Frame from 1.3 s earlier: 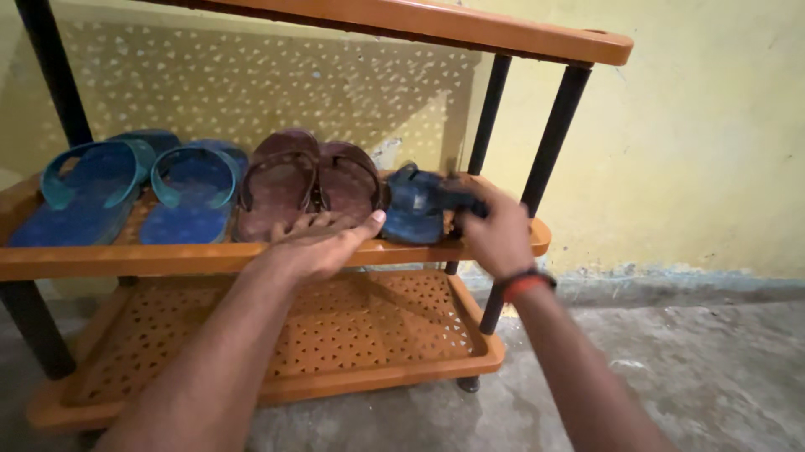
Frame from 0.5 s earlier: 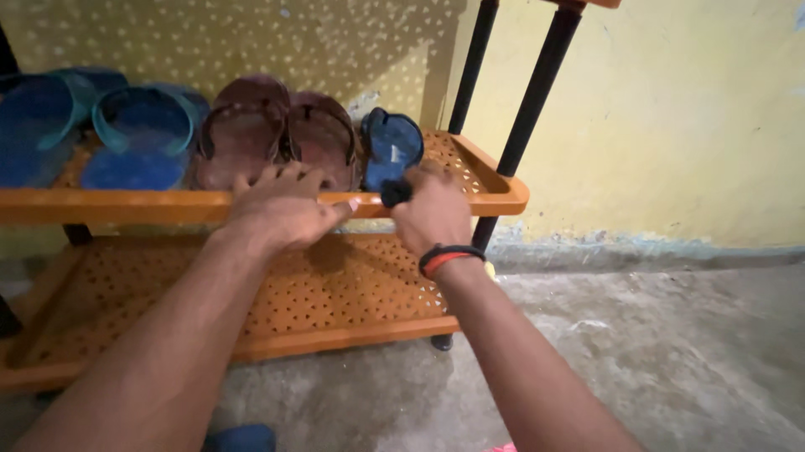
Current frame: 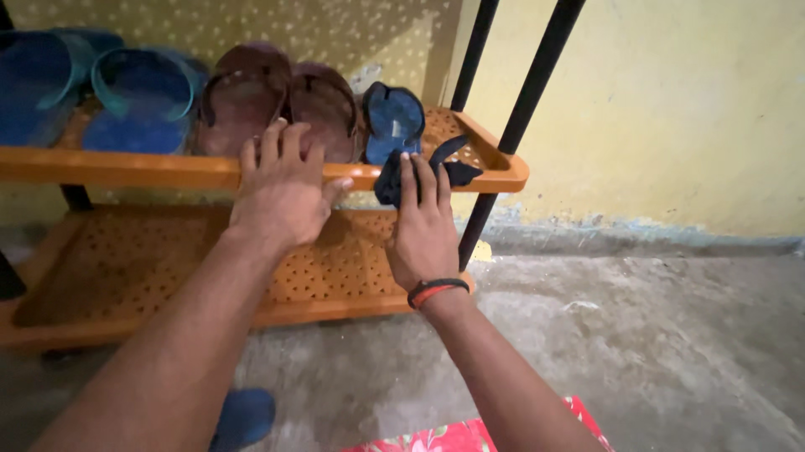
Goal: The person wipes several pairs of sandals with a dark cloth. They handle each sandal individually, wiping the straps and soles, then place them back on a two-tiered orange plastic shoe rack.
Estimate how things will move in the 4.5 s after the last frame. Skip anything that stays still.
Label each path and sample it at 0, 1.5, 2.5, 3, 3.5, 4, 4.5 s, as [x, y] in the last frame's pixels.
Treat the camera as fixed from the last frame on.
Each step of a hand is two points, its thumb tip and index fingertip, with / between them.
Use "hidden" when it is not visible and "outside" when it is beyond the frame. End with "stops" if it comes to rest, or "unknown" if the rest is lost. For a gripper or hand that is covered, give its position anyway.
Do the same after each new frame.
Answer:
dark cloth: [415, 176] [312, 421] [285, 437] [286, 431] [255, 411] [262, 429] [293, 447]
blue flip-flop with dark straps: [241, 418] [234, 399] outside outside outside stops
left hand: [345, 185]/[314, 148] [237, 381]/[253, 361] [127, 380]/[190, 346] [125, 386]/[185, 353] [146, 382]/[202, 352] stops
right hand: [403, 225]/[405, 157] outside/[296, 405] outside/[267, 438] [301, 451]/[272, 424] outside/[250, 407] outside/[254, 410] outside/[299, 441]

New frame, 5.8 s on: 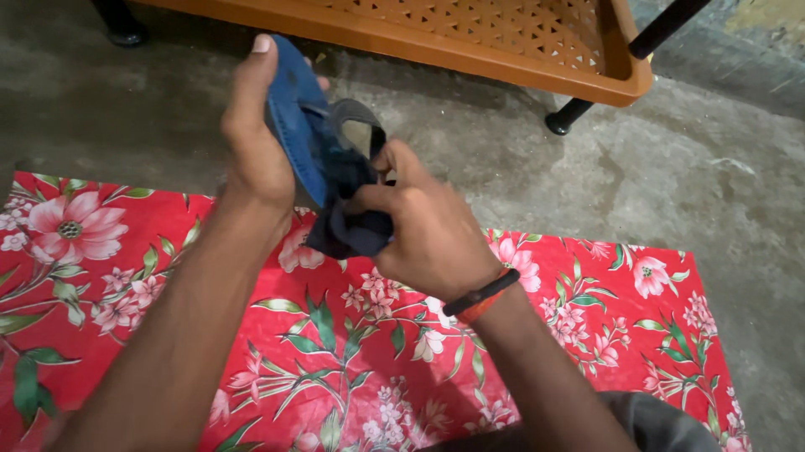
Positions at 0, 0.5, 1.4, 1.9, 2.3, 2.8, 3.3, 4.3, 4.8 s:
dark cloth: [352, 213] [481, 149] [419, 154] [432, 161] [464, 86] [406, 131] [373, 169] [337, 180] [358, 210]
blue flip-flop with dark straps: [312, 132] [332, 147] [341, 150] [352, 148] [362, 151] [346, 148] [329, 132] [310, 123] [312, 138]
left hand: [253, 46]/[297, 58] [270, 43]/[322, 51] [285, 58]/[338, 56] [302, 68]/[369, 58] [328, 78]/[395, 65] [322, 72]/[377, 57] [293, 62]/[352, 70] [271, 58]/[324, 68] [258, 61]/[315, 72]
right hand: [372, 240]/[347, 210] [477, 168]/[461, 128] [409, 165]/[399, 145] [431, 162]/[416, 144] [443, 107]/[431, 72] [433, 165]/[398, 110] [393, 196]/[355, 167] [349, 227]/[327, 182] [369, 248]/[357, 240]

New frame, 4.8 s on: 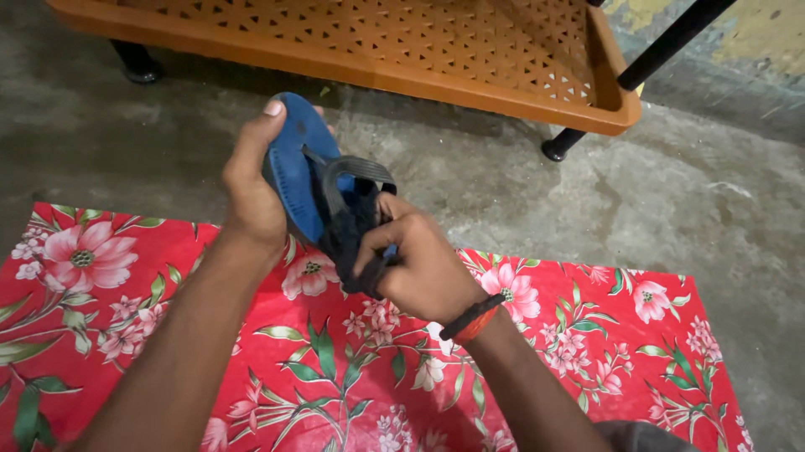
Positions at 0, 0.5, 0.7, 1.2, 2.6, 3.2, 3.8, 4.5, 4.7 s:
dark cloth: [358, 241] [461, 169] [394, 245] [394, 241] [410, 249] [398, 203] [397, 209] [403, 174] [344, 220]
blue flip-flop with dark straps: [314, 173] [337, 189] [333, 182] [334, 186] [319, 177] [311, 177] [311, 183] [313, 185] [298, 165]
left hand: [265, 107]/[318, 113] [269, 106]/[324, 109] [280, 108]/[333, 109] [275, 105]/[326, 111] [243, 83]/[298, 88] [248, 85]/[297, 93] [243, 88]/[289, 105] stops
right hand: [369, 277]/[357, 270] [462, 216]/[450, 190] [394, 256]/[385, 219] [385, 247]/[389, 212] [426, 263]/[409, 244] [386, 223]/[385, 208] [411, 230]/[395, 206] [401, 210]/[408, 194] [346, 243]/[351, 205]

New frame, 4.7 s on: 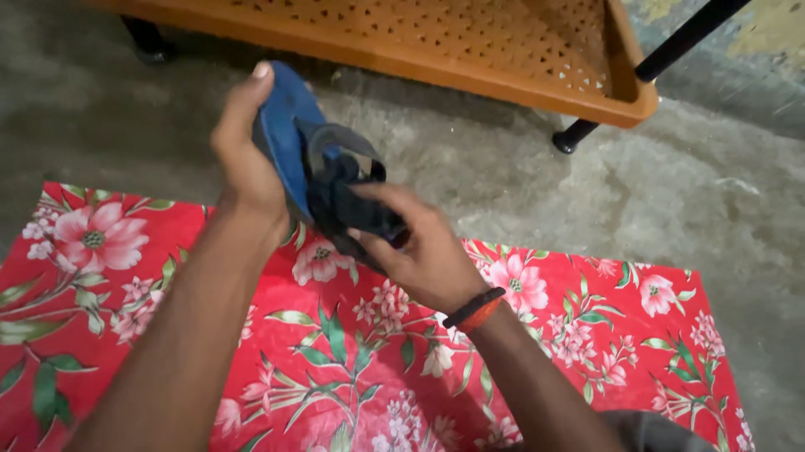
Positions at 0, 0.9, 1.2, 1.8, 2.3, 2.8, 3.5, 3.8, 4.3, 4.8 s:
dark cloth: [355, 207] [457, 203] [495, 101] [379, 215] [381, 215] [370, 215] [438, 166] [423, 238] [460, 167] outside
blue flip-flop with dark straps: [308, 151] [330, 162] [332, 161] [314, 154] [317, 158] [311, 153] [331, 165] [326, 166] [334, 148] outside
left hand: [254, 71]/[295, 91] [239, 74]/[291, 69] [247, 75]/[293, 71] [242, 73]/[280, 85] [251, 76]/[287, 86] [248, 69]/[281, 88] [250, 73]/[284, 89] [244, 72]/[278, 90] outside outside
right hand: [357, 229]/[362, 192] [465, 167]/[471, 136] [464, 165]/[492, 95] [393, 246]/[362, 237] [379, 225]/[372, 195] [373, 219]/[378, 207] [440, 188]/[448, 158] [433, 221]/[433, 204] [440, 190]/[457, 159] outside

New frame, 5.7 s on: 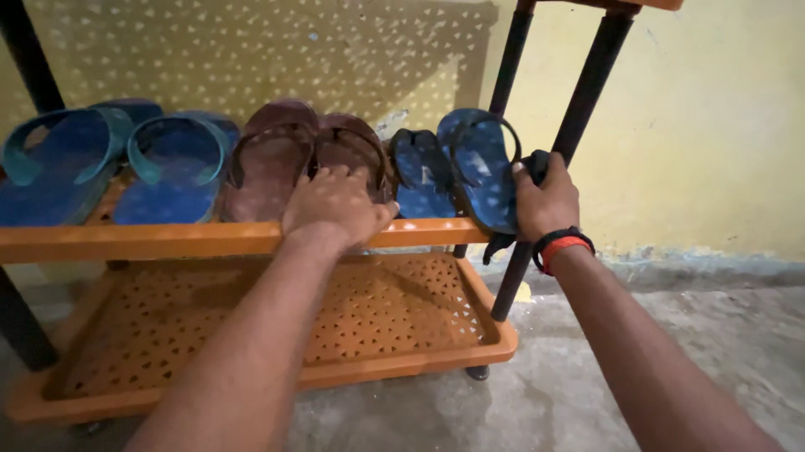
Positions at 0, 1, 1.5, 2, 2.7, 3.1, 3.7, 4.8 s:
dark cloth: [535, 169] [531, 179] [477, 138] [476, 157] [496, 149] [492, 211] [414, 149] [383, 180]
blue flip-flop with dark straps: [482, 169] [483, 167] [431, 129] [404, 156] [426, 171] [408, 152] stops
blue flip-flop with dark straps: [421, 176] [422, 164] [400, 138] [460, 143] [471, 155] [481, 168] stops
left hand: [394, 203]/[361, 165] [404, 207]/[411, 176] [378, 118]/[369, 109] [405, 162]/[393, 110] [414, 177]/[397, 135] [382, 173]/[365, 143] [311, 194]/[292, 165] [335, 167]/[308, 133]
right hand: [513, 163]/[530, 169] [502, 174]/[520, 175] [456, 138]/[459, 135] [464, 179]/[474, 146] [497, 171]/[491, 145] [469, 252]/[477, 214] [428, 188]/[423, 158] [383, 193]/[384, 165]

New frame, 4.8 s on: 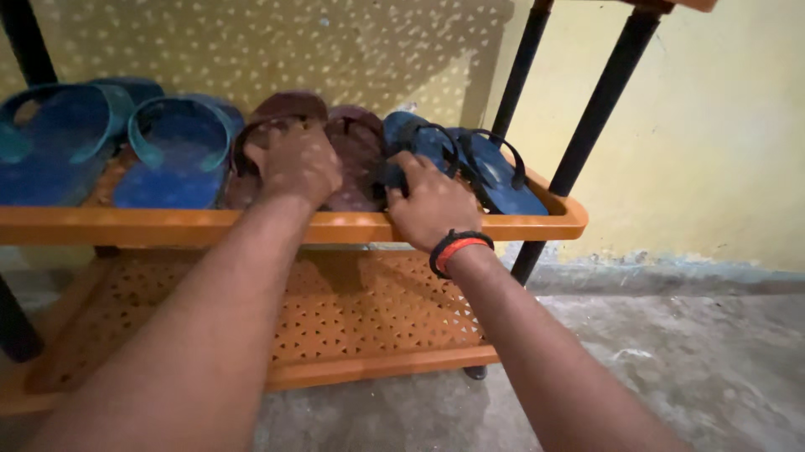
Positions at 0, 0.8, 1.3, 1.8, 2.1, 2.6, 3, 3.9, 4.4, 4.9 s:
dark cloth: [394, 178] [413, 167] [414, 180] [433, 346] outside outside outside outside outside outside
maroon sandal: [356, 157] [355, 109] [357, 155] outside outside outside outside outside outside outside
maroon sandal: [270, 144] [272, 16] [298, 63] outside outside outside outside stops
left hand: [341, 163]/[313, 126] [306, 85]/[289, 82] [323, 114]/[307, 113] outside outside outside outside/[302, 421] outside/[194, 427] outside/[212, 420] outside/[235, 416]
right hand: [393, 192]/[395, 162] [411, 197]/[416, 165] [423, 197]/[427, 168] [442, 352]/[448, 335] outside outside/[386, 444] outside outside outside outside

